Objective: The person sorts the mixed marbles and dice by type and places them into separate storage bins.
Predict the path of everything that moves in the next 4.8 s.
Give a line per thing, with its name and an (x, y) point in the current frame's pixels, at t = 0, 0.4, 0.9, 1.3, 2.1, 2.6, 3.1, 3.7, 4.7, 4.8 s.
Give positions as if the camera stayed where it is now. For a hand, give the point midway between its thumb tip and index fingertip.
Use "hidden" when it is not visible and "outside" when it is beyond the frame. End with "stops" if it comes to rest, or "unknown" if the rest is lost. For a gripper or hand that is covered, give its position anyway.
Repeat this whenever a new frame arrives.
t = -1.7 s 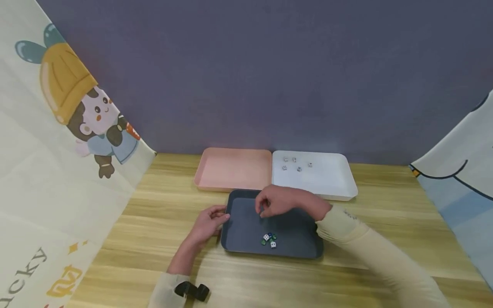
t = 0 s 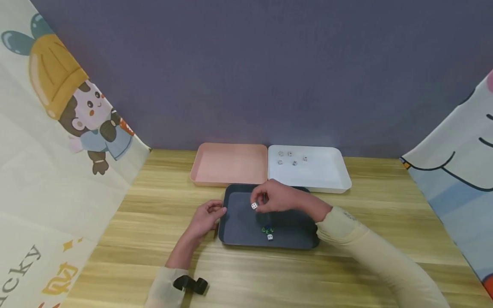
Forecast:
white die: (254, 205) (258, 197) (268, 176) (277, 163) (293, 144) (293, 147) (292, 153) (292, 157) stops
right hand: (256, 210) (259, 201) (268, 180) (277, 166) (294, 144) (296, 148) (297, 154) (292, 148) (270, 232) (271, 233)

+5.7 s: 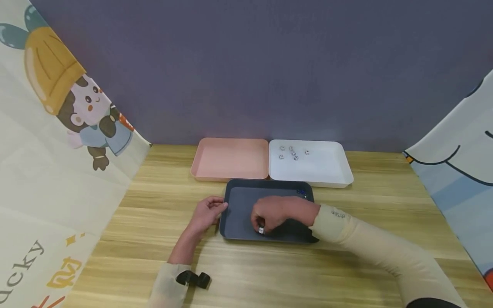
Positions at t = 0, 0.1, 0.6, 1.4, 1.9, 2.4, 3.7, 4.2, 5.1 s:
white die: (261, 230) (260, 223) (266, 188) (287, 151) (294, 144) (298, 143) (298, 152) stops
right hand: (264, 234) (263, 227) (267, 190) (288, 153) (295, 144) (300, 143) (303, 138) (308, 161) (314, 202)

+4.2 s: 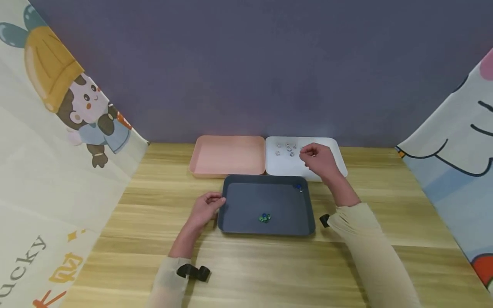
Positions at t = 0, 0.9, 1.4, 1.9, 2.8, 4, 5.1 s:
light blue marble: (296, 186) (296, 186) (296, 186) (296, 186) hidden (290, 184) (248, 151)
left hand: (226, 199) (225, 197) (226, 197) (234, 185) (295, 189) (294, 187) (253, 151)
right hand: (304, 154) (310, 195) (310, 197) (311, 199) (311, 201) stops

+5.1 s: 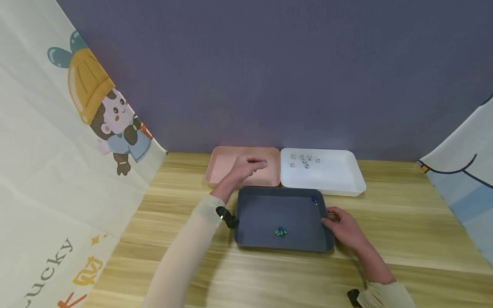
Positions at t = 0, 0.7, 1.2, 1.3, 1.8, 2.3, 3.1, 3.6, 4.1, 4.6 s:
light blue marble: (264, 162) (262, 154) (263, 161) (276, 185) stops
dark blue marble: (314, 199) (314, 199) (314, 199) (314, 199) (314, 199) (314, 199) (314, 199) (316, 203) (317, 207) (317, 210)
left hand: (269, 161) (265, 155) (266, 157) (265, 156) (273, 155) (307, 187) (315, 204) (317, 215) stops

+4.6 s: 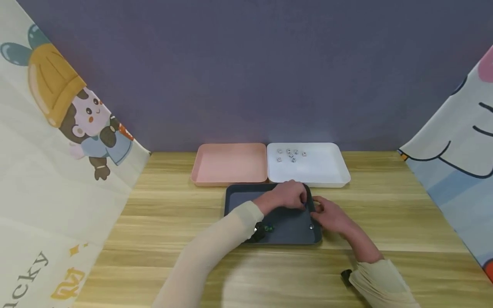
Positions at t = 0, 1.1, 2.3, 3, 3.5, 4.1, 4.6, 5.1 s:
dark blue marble: (304, 204) (254, 168) (244, 152) (263, 181) stops
left hand: (307, 209) (259, 171) (247, 153) (251, 152) (283, 175) (309, 231) (314, 243) (310, 236)

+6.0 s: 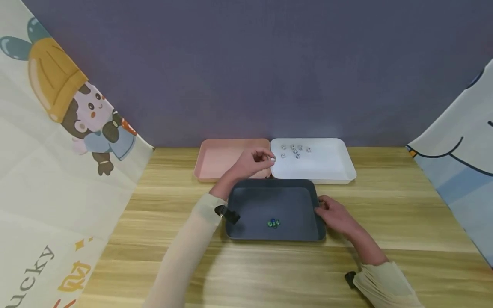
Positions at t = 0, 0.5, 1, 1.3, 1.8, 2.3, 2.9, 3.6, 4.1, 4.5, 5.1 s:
clear glass marble: (273, 159) (256, 141) (249, 135) (246, 137) (257, 150) stops
green marble: (278, 222) (278, 222) (278, 222) (278, 222) (278, 222) (278, 222) (278, 222) (280, 220) (282, 219) (288, 207) (285, 195)
left hand: (276, 161) (257, 142) (251, 135) (250, 138) (249, 143) (260, 173) (277, 214) (283, 223) (287, 221) (293, 210) (289, 198)

